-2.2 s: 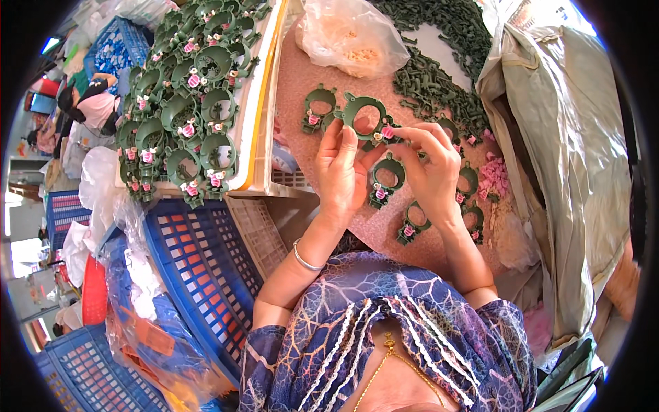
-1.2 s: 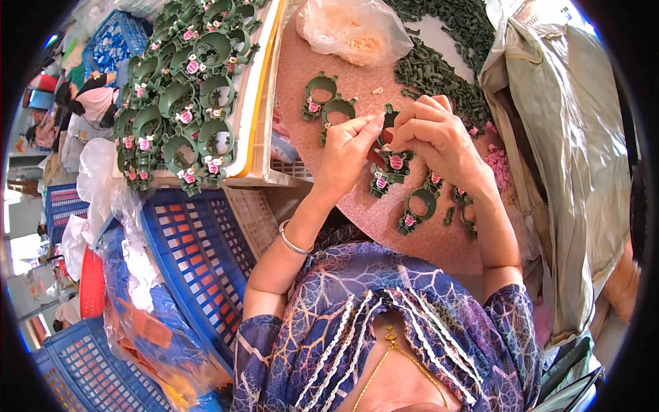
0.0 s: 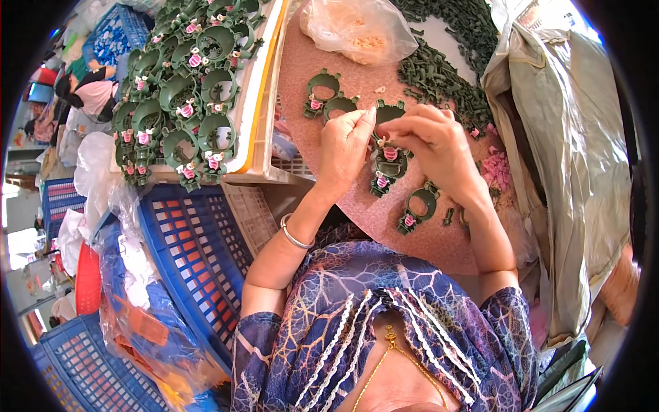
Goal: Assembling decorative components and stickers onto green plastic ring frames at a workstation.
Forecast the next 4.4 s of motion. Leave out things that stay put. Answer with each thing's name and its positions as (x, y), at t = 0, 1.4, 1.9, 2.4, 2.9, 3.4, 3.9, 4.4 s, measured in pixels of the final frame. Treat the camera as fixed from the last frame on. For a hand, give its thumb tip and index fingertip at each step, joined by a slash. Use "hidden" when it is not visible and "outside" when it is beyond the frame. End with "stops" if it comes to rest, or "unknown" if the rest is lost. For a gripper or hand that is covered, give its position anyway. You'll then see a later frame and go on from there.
green ring frame with pink rose: (389, 126) (394, 94) (384, 108) stops
left hand: (372, 108)/(378, 127) (332, 114)/(323, 99) (332, 126)/(325, 116) (357, 96)/(354, 93) (358, 86)/(358, 73) (378, 82)/(379, 74) (367, 184)/(374, 180) (372, 199)/(369, 190)
right hand: (396, 142)/(390, 137) (396, 89)/(404, 73) (400, 81)/(396, 78) (398, 81)/(397, 77) (447, 127)/(444, 117) (428, 140)/(428, 134) (420, 134)/(419, 129) (417, 133)/(419, 127)

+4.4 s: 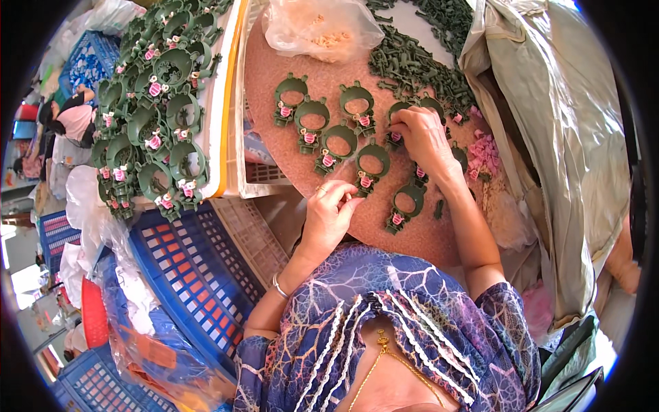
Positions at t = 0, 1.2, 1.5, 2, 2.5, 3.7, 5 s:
green ring frame with pink rose: (406, 204) (403, 193) (405, 191) (405, 188) (406, 193) (388, 197) (388, 197)
green ring frame with pink rose: (397, 121) (397, 121) (397, 121) (397, 121) (397, 121) (397, 121) (398, 104)
left hand: (357, 199)/(353, 191) (391, 222)/(389, 205) (391, 221)/(387, 204) (389, 224)/(388, 210) (393, 228)/(388, 212) (389, 200)/(371, 191) (374, 151)/(365, 139)
right hand: (396, 125)/(397, 118) (422, 199)/(420, 193) (409, 205)/(409, 200) (399, 214)/(397, 202) (405, 217)/(402, 203) (420, 141)/(414, 128) (403, 139)/(402, 124)

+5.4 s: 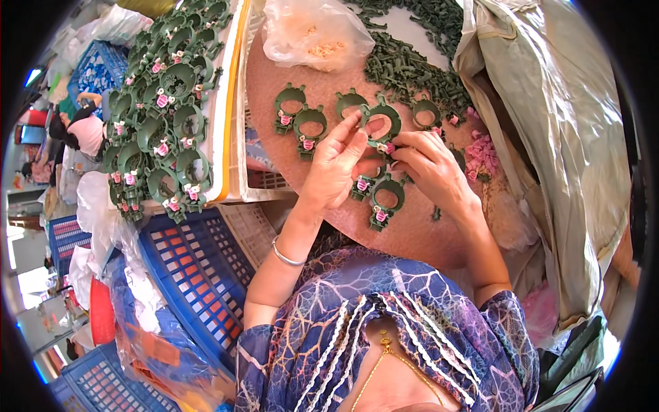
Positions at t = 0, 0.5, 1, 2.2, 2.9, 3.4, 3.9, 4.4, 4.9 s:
green ring frame with pink rose: (380, 126) (382, 134) (372, 137) (392, 121) stops
handful of small beige parts: hidden hidden hidden hidden hidden (456, 132) (446, 159) (435, 185) (423, 210)
left hand: (359, 130)/(366, 112) (367, 145)/(365, 116) (359, 149)/(357, 123) (336, 149)/(333, 135) (322, 168)/(324, 159) (357, 173)/(358, 162) (412, 181)/(408, 166) (406, 176)/(404, 160) (404, 176)/(406, 155)
right hand: (403, 168)/(398, 155) (394, 157)/(398, 156) (396, 152)/(399, 149) (354, 64)/(347, 59) (323, 32)/(321, 32) (462, 117)/(454, 110) (418, 202)/(419, 191) (409, 210)/(414, 200) (488, 157)/(487, 151)

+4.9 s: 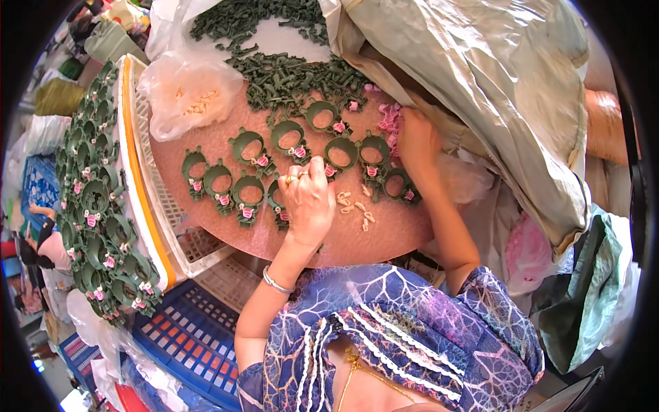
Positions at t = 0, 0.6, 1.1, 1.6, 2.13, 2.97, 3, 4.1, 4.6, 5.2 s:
green ring frame with pink rose: (339, 157) (339, 157) (334, 150) (337, 154) (333, 165) (327, 162) (327, 160) (321, 165) stops
left hand: (328, 183)/(319, 164) (329, 179)/(313, 159) (334, 186)/(313, 166) (337, 190)/(318, 170) (337, 191)/(321, 171) (337, 186)/(312, 162) (338, 185)/(312, 163) (322, 173)/(307, 162) (309, 111)/(304, 110) (309, 95)/(308, 100)
right hand: (407, 123)/(404, 117) (412, 115)/(408, 108) (343, 165)/(337, 157) (347, 171)/(339, 164) (346, 173)/(333, 160) (343, 162)/(329, 149) (344, 162)/(329, 148) (355, 191)/(355, 188) (357, 162)/(362, 155) (364, 124)/(362, 119)

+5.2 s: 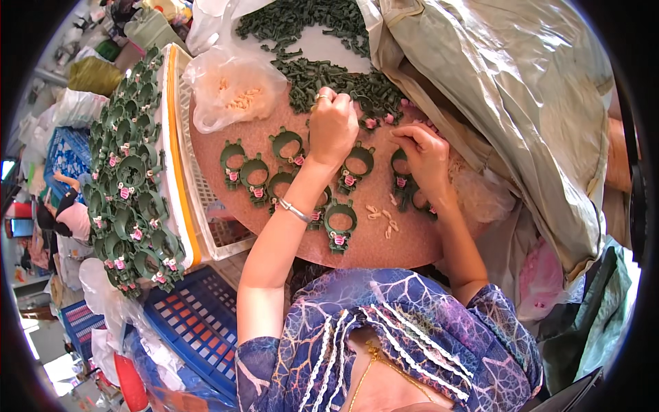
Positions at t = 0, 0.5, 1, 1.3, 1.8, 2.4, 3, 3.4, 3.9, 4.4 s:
green ring frame with pink rose: (364, 115) (369, 117) (379, 123) (381, 128) (381, 130) (378, 131) (387, 133) (382, 132) (381, 144) (387, 152)
left hand: (350, 104)/(348, 108) (352, 112)/(351, 111) (362, 119)/(362, 115) (365, 124)/(366, 119) (367, 127)/(366, 122) (362, 124)/(359, 122) (371, 130)/(369, 122) (365, 133)/(364, 125) (360, 151)/(357, 144) (366, 154)/(364, 148)
right hand: (398, 137)/(397, 131) (392, 148)/(393, 144) (396, 152)/(390, 142) (394, 151)/(394, 143) (388, 153)/(397, 143) (388, 161)/(391, 147) (399, 157)/(401, 145) (396, 156)/(402, 148) (395, 160)/(401, 155) (392, 168)/(398, 158)

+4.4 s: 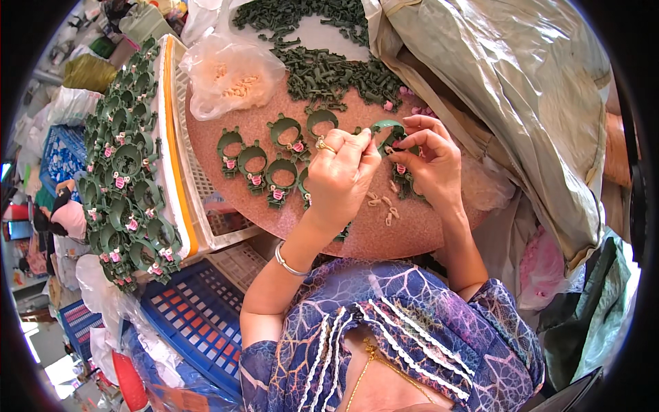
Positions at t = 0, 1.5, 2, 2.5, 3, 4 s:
green ring frame with pink rose: (387, 138) (372, 123) (361, 103) stops
left hand: (366, 139)/(365, 133) (353, 118)/(349, 112) (357, 81)/(355, 81) (356, 92)/(349, 78) (335, 145)/(330, 131) (386, 176)/(381, 164)
right hand: (393, 155)/(398, 144) (402, 149)/(406, 139) (556, 369)/(522, 359) (546, 365)/(524, 344) (437, 174)/(442, 170) (415, 164)/(409, 157)

